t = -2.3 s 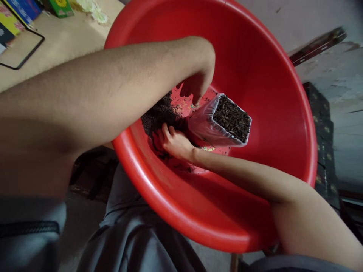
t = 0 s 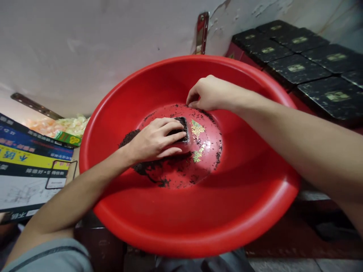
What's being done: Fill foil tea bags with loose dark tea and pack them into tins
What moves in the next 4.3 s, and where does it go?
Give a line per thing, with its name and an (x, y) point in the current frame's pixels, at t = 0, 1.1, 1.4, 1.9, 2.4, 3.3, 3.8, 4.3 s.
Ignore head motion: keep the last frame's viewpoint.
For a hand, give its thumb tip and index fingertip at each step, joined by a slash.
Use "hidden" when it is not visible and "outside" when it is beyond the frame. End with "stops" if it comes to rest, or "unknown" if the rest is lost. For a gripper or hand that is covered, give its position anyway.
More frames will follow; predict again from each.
clear plastic liner bag: (179, 131) (172, 133) (170, 135) (171, 133) (169, 126) (166, 118) (174, 118) (165, 123)
left hand: (182, 151)/(186, 138) (168, 142)/(170, 141) (163, 131)/(167, 134) unknown
right hand: (190, 107)/(187, 106) (181, 127)/(175, 135) (176, 122)/(170, 130) (195, 137)/(183, 129) (187, 128)/(182, 112) (202, 89)/(193, 90) (174, 142)/(166, 130) (160, 129)/(162, 127)

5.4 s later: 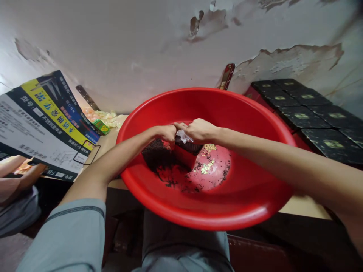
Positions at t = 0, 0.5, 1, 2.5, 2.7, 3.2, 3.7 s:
red tea tin: hidden (185, 147) (184, 137) (197, 144) (196, 150) (199, 152) (199, 154)
clear plastic liner bag: (183, 138) (181, 138) hidden (191, 123) (198, 135) (200, 142) (204, 140)

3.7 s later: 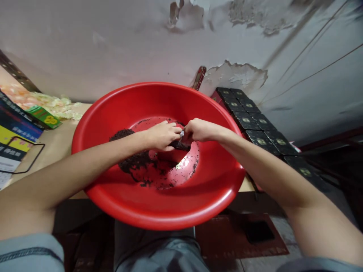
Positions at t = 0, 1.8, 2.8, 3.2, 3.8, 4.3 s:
black tin lid: hidden (140, 133) (181, 139) (179, 138) (181, 138) (183, 139)
left hand: (172, 147)/(178, 141) (140, 147)/(148, 116) (180, 154)/(191, 132) (179, 133)/(183, 127) (184, 132)/(178, 127) (186, 134)/(184, 127)
right hand: (190, 140)/(183, 144) (179, 148)/(184, 142) unknown

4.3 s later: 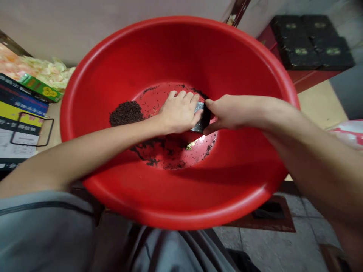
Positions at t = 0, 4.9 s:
red tea tin: (192, 127) (176, 94)
black tin lid: (196, 117) (178, 27)
left hand: (201, 111)/(200, 100) (176, 80)/(167, 32)
right hand: (198, 134)/(204, 122) (172, 93)/(179, 51)

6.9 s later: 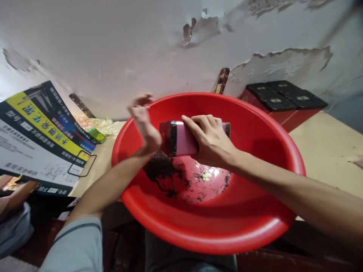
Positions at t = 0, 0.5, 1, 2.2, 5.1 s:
red tea tin: (196, 139) (198, 139) (192, 135) (193, 139) (199, 132)
black tin lid: (168, 139) (173, 143) (192, 101) (200, 107) (193, 92)
left hand: (145, 108)/(156, 97) (154, 108)/(160, 101) unknown
right hand: (191, 144)/(181, 117) (192, 146)/(179, 117) (194, 127)/(195, 100) (212, 130)/(211, 95) (206, 115)/(190, 110)

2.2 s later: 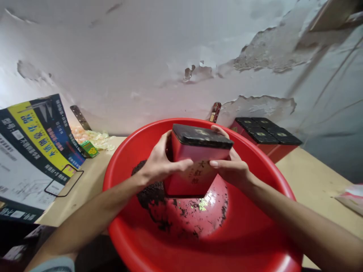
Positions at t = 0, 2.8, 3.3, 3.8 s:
red tea tin: (194, 166) (200, 159) (213, 160) (198, 165)
black tin lid: (201, 137) (195, 123) (204, 120) (181, 160)
left hand: (192, 164)/(183, 129) (175, 198)/(186, 132) (191, 200)/(184, 129) (173, 140)/(189, 136)
right hand: (213, 159)/(210, 127) (208, 145)/(191, 137) unknown

